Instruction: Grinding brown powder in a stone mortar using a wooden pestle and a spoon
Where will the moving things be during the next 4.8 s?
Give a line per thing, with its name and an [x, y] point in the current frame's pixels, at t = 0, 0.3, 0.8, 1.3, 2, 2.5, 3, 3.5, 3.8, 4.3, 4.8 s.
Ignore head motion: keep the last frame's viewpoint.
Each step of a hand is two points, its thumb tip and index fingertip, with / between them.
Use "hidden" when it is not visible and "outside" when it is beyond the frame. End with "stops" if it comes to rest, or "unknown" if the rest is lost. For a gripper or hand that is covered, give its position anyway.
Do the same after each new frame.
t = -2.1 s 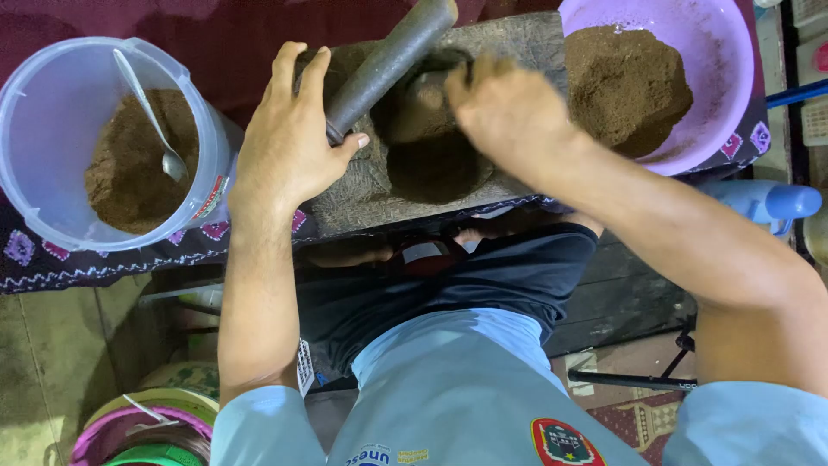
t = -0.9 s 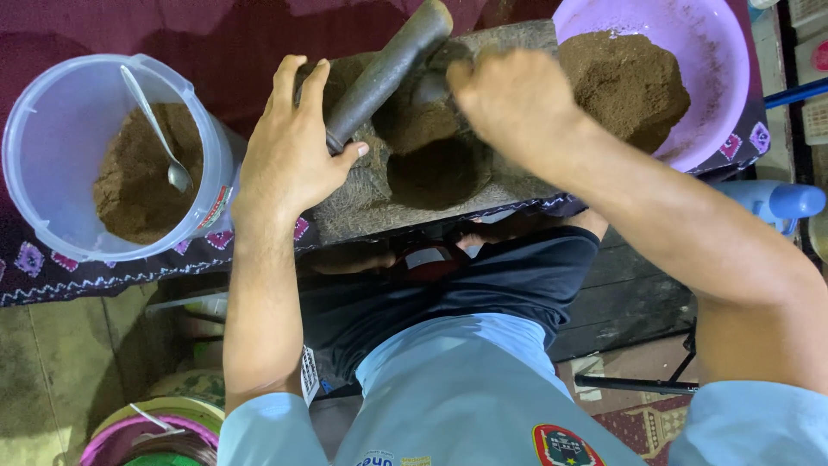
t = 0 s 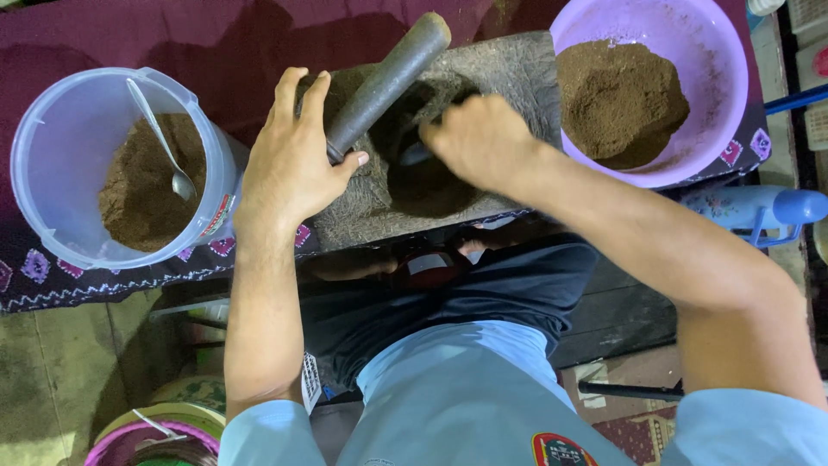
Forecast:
metal spoon: [424, 146] [434, 93] [438, 98] [427, 126] [411, 135] [415, 150] [411, 156] [424, 158] [441, 156] [453, 174] [433, 135]
right hand: [457, 141]/[446, 134] [484, 87]/[470, 84] [484, 116]/[462, 99] [468, 132]/[449, 127] [442, 132]/[430, 127] [441, 155]/[443, 154] [441, 151]/[427, 156] [452, 146]/[430, 163] [471, 139]/[451, 162] [476, 153]/[475, 179] [474, 150]/[457, 138]

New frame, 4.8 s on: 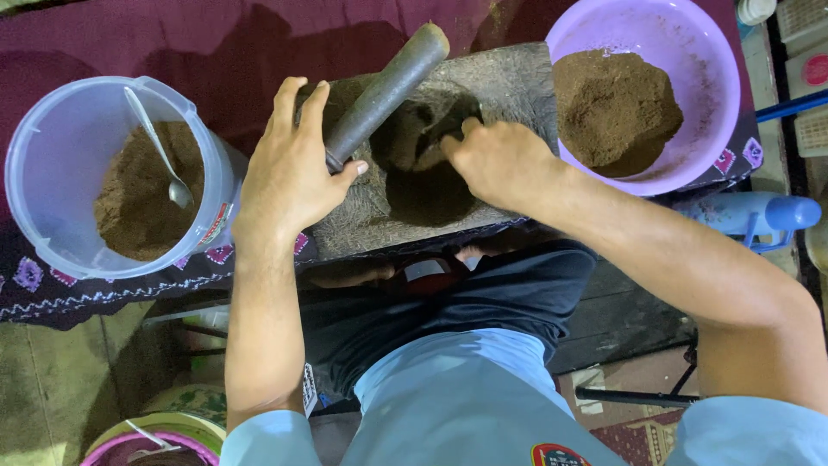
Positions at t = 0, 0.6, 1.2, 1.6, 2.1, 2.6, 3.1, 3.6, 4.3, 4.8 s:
dark grey pestle: [373, 102] [373, 102] [373, 102] [373, 102] [373, 102] [373, 102] [373, 102] [373, 102] [359, 137] [338, 140]
metal spoon: [433, 145] [448, 147] [449, 131] [449, 148] [465, 132] [452, 160] [434, 141] [453, 138] [461, 57] outside
left hand: [361, 170]/[323, 86] [361, 169]/[321, 88] [364, 171]/[323, 89] [363, 172]/[324, 88] [362, 170]/[322, 88] [362, 171]/[321, 89] [364, 171]/[324, 90] [343, 192]/[286, 123] [254, 192]/[238, 165] [166, 177]/[127, 158]
right hand: [474, 160]/[457, 148] [500, 150]/[492, 157] [487, 133]/[487, 130] [489, 168]/[485, 160] [516, 139]/[515, 147] [496, 150]/[495, 158] [491, 137]/[460, 130] [502, 141]/[489, 137] [527, 17]/[510, 44] outside/[474, 16]

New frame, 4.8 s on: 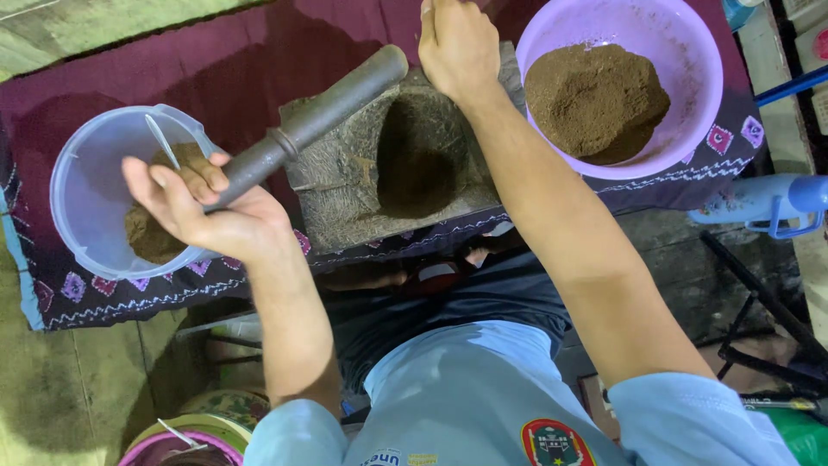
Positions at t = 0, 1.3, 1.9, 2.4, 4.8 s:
dark grey pestle: [300, 132] [367, 143] [352, 162] [382, 158] [390, 157]
metal spoon: [426, 4] hidden [409, 13] [411, 4] hidden
left hand: [163, 176]/[132, 162] [322, 139]/[334, 162] [305, 185]/[324, 226] [371, 175]/[364, 218] [423, 135]/[383, 177]
right hand: [428, 2]/[436, 20] [420, 18]/[434, 36] [418, 17]/[423, 26] [413, 17]/[423, 19] [411, 19]/[429, 38]

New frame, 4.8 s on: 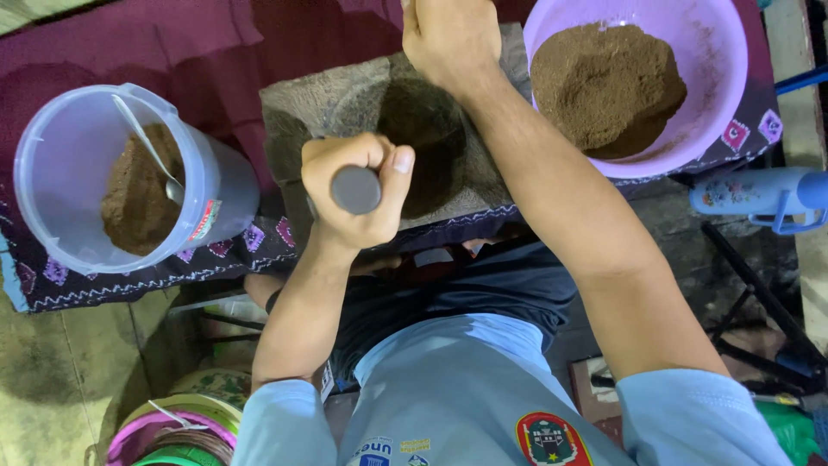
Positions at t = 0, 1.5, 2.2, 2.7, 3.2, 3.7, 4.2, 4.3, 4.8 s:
dark grey pestle: [360, 186] [334, 194] [332, 182] [343, 192] [358, 182] [349, 164] [347, 166] [345, 166] [335, 175]
left hand: [406, 145]/[362, 189] [294, 203]/[291, 242] [298, 188]/[304, 237] [330, 201]/[314, 245] [352, 167]/[337, 207] [348, 132]/[334, 180] [345, 129]/[326, 180] [342, 129]/[325, 180] [344, 137]/[320, 188]
right hand: outside/[425, 13] [404, 1]/outside outside/[420, 8] [403, 5]/[419, 9] [402, 6]/[412, 9] [405, 3]/[423, 23] [405, 9]/[421, 25] [403, 0]/[423, 20] [400, 3]/[421, 21]

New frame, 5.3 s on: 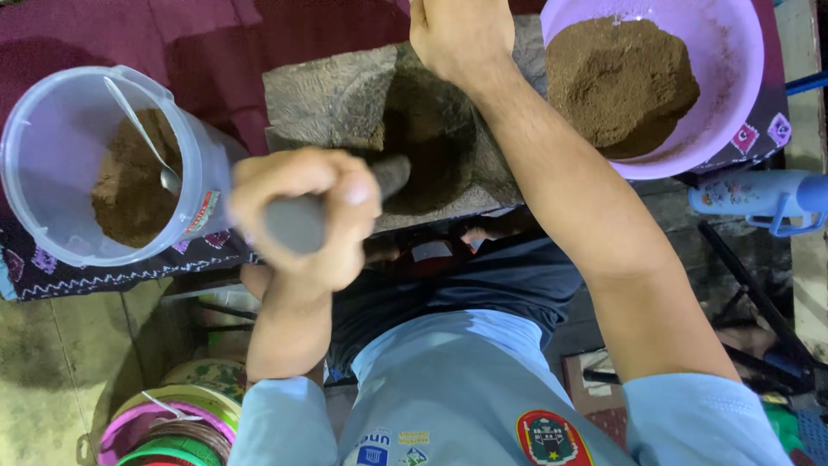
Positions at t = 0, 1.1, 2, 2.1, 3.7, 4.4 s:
dark grey pestle: [352, 194] [374, 193] [369, 177] [359, 185] [354, 160] [349, 168]
left hand: [374, 173]/[333, 218] [356, 191]/[327, 235] [352, 167]/[345, 210] [331, 182]/[322, 216] [332, 128]/[328, 171] [322, 143]/[321, 188]
right hand: outside/[433, 10] outside/[433, 3] outside outside outside/[431, 11] outside/[430, 6]

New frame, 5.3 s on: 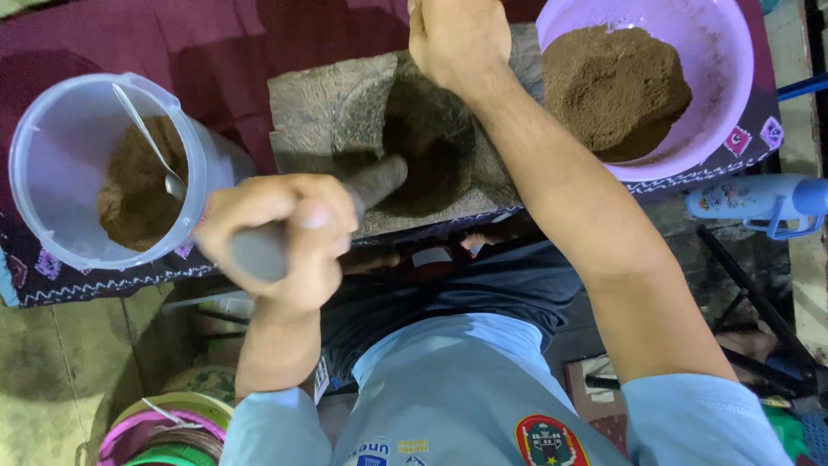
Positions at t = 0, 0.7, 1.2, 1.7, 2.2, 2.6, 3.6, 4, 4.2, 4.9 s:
dark grey pestle: [343, 202] [373, 194] [368, 210] [359, 188] [363, 190] [371, 181] [366, 164] [368, 192] [364, 187] [380, 169]
left hand: [326, 198]/[307, 244] [384, 181]/[351, 212] [365, 203]/[338, 240] [347, 204]/[323, 241] [335, 192]/[320, 225] [353, 165]/[346, 203] [363, 182]/[334, 227] [361, 199]/[349, 235] [369, 210]/[346, 245] [387, 163]/[358, 202]

